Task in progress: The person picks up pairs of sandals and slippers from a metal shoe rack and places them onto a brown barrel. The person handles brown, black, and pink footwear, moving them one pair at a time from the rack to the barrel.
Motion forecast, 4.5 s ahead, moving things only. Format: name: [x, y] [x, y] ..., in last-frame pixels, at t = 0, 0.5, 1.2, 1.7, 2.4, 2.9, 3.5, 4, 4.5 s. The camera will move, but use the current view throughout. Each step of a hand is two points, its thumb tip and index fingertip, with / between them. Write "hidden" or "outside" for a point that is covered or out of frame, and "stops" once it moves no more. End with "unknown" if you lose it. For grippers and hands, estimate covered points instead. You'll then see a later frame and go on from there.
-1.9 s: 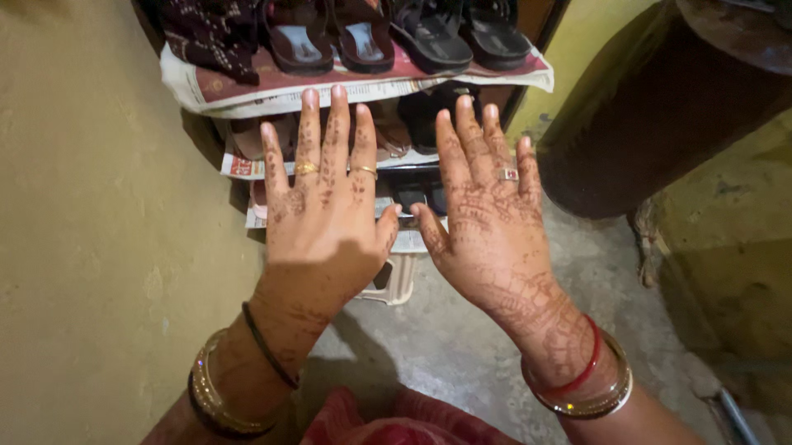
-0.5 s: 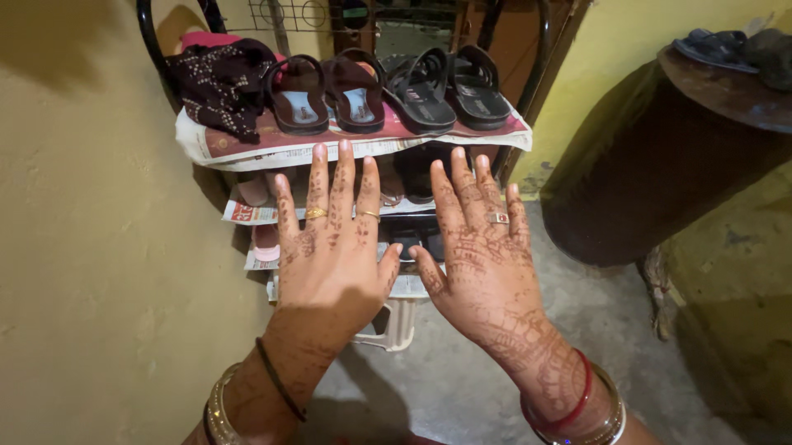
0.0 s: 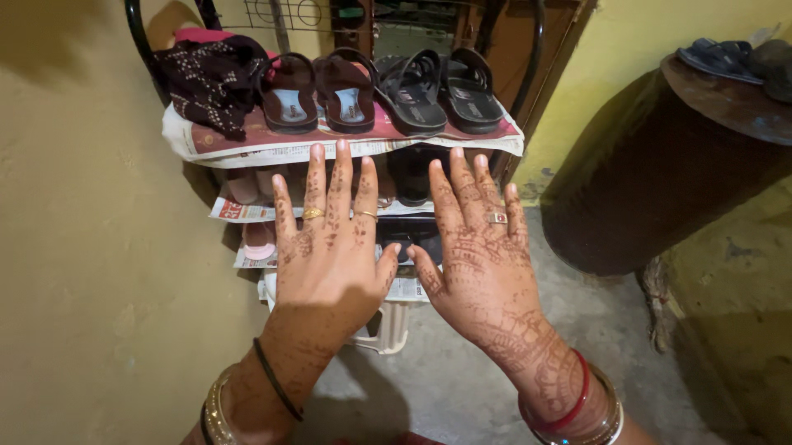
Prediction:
brown sandal with light blue insole patch: [290, 95] [290, 95] [290, 95] [310, 109] [304, 95] [308, 56] [283, 79] [288, 105] [502, 152]
brown sandal with light blue insole patch: [346, 93] [346, 93] [346, 93] [349, 100] [366, 91] [381, 52] [380, 87] [358, 102] [403, 64]
left hand: [401, 247]/[362, 157] [401, 239]/[369, 155] [347, 135]/[316, 73] [294, 75]/[289, 46] [283, 51]/[269, 35] [254, 12]/outside [235, 25]/outside [260, 51]/[259, 8] [502, 102]/[514, 62]
right hand: [412, 253]/[439, 162] [414, 246]/[438, 157] [363, 156]/[378, 77] [364, 89]/[375, 46] [385, 55]/[386, 38] [425, 6]/outside [414, 53]/[416, 30] [378, 89]/[387, 65] [555, 130]/[554, 107]

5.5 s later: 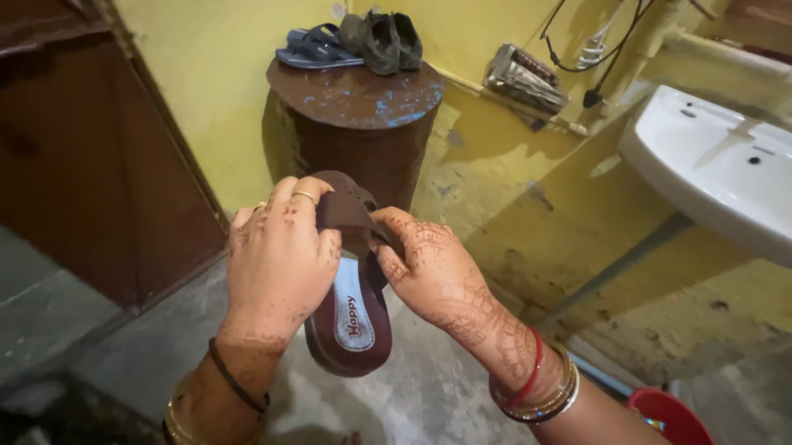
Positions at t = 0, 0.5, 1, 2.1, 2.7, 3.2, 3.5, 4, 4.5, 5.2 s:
brown sandal with light blue insole patch: [348, 269] [382, 164] [368, 104] [354, 85] stops
left hand: [333, 233]/[324, 194] [366, 131]/[357, 105] [353, 93]/[346, 64] [339, 134]/[310, 105] [278, 243]/[245, 240] outside unknown
right hand: [376, 246]/[374, 222] [401, 139]/[396, 122] [385, 89]/[379, 72] [366, 112]/[364, 85] [259, 200]/[228, 174] outside outside outside outside outside

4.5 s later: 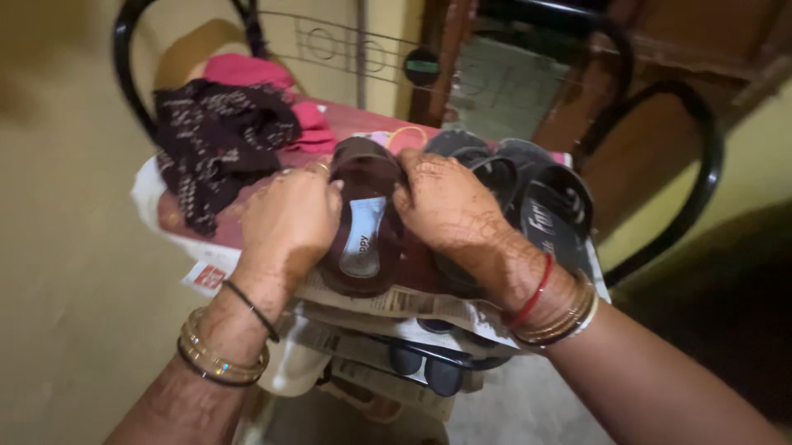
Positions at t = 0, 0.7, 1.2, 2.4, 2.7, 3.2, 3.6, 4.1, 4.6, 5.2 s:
brown sandal with light blue insole patch: [364, 216] [705, 310] outside outside outside outside stops
left hand: [340, 183]/[325, 175] [672, 262]/[682, 208] outside outside outside outside outside outside [626, 315]/[610, 237] [479, 195]/[467, 135]
right hand: [397, 189]/[406, 172] outside outside outside outside outside outside outside [677, 316]/[700, 223] [558, 209]/[570, 136]

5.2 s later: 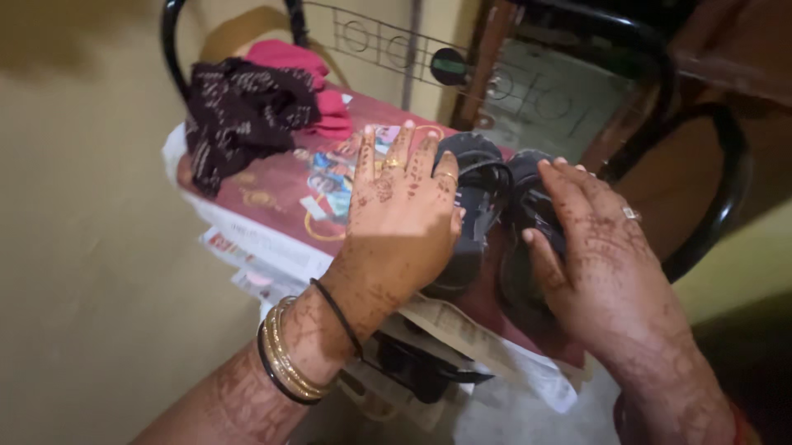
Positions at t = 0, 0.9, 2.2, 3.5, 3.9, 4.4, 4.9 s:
black strapped slipper: [530, 229] [533, 254] [512, 274] outside outside outside outside
black strapped slipper: [470, 210] [454, 233] [316, 213] [644, 316] hidden hidden hidden
left hand: [454, 217]/[446, 157] [448, 194]/[450, 195] [294, 122]/[285, 112] [682, 323]/[641, 255] outside outside outside
right hand: [531, 241]/[550, 168] [578, 228]/[572, 206] [603, 250]/[599, 200] outside outside outside outside

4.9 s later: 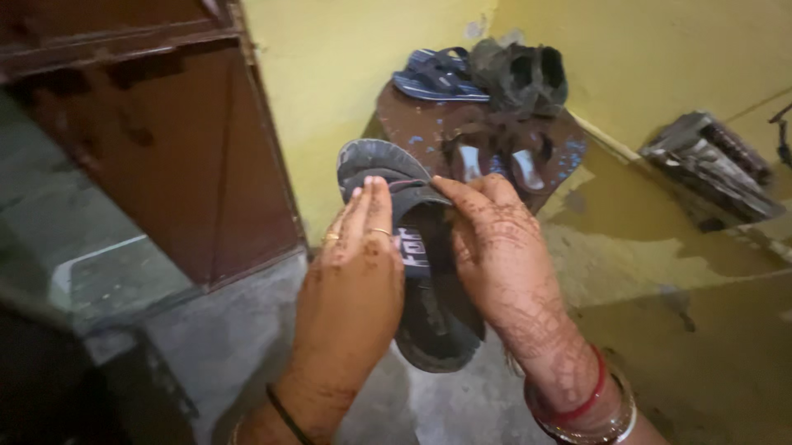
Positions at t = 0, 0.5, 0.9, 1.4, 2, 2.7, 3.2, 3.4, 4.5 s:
black strapped slipper: [415, 253] [433, 170] [426, 152] [425, 144] [426, 142] [421, 128] stops
left hand: [393, 244]/[373, 179] [410, 164]/[407, 118] [404, 142]/[408, 111] [404, 139]/[412, 111] [408, 144]/[410, 115] [396, 160]/[388, 125] [375, 186]/[355, 136] [346, 229]/[315, 169] unknown
right hand: [459, 226]/[440, 184] [464, 155]/[450, 126] [452, 147]/[440, 117] [451, 148]/[440, 118] [447, 146]/[438, 120] [434, 150]/[438, 105] [400, 159]/[384, 111] [353, 192]/[323, 148] outside

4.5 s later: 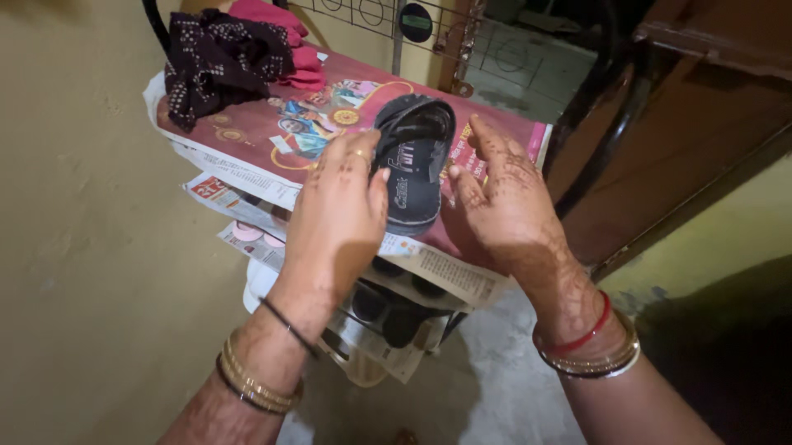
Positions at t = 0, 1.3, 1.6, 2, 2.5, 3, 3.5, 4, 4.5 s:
black strapped slipper: [411, 161] [441, 192] [532, 262] outside outside outside outside outside outside
left hand: [384, 174]/[373, 134] [414, 169]/[418, 137] [499, 280]/[512, 220] outside/[767, 390] outside outside outside outside outside
right hand: [456, 173]/[476, 116] [495, 180]/[517, 165] [599, 308]/[627, 294] outside outside outside outside outside outside

